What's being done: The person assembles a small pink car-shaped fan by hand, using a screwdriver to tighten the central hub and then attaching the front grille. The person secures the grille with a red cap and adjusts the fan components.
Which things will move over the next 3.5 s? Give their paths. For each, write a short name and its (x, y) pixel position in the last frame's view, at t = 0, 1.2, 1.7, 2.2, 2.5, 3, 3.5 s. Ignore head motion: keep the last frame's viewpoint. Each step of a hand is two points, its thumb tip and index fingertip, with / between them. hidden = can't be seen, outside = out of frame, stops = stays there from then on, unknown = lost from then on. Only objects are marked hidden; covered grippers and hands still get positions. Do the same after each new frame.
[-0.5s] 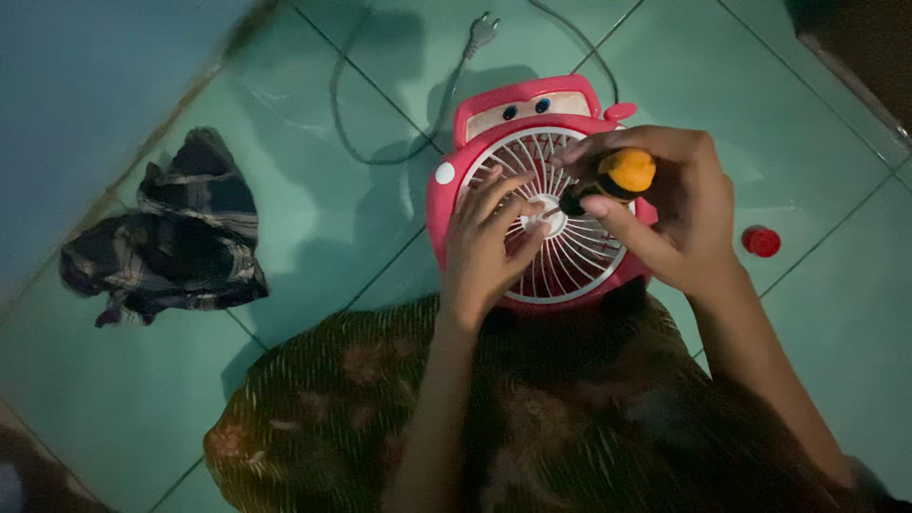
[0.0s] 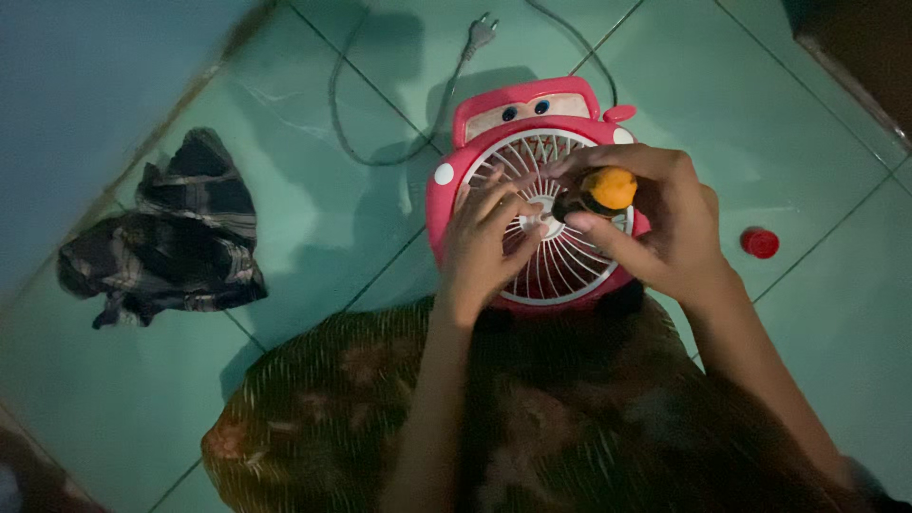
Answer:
screwdriver with black and orange handle: (594, 195) (581, 184) (587, 181) (597, 196) (586, 176) (597, 193) (583, 174)
left hand: (544, 229)/(532, 208) (548, 230)/(489, 166) (548, 231)/(537, 207) (480, 205)/(446, 167) (463, 211)/(432, 184) (467, 205)/(430, 176) (528, 210)/(440, 159)
right hand: (576, 220)/(605, 156) (581, 197)/(576, 159) (583, 189)/(576, 152) (561, 199)/(617, 160) (617, 156)/(594, 147) (545, 189)/(601, 162) (628, 167)/(576, 152)

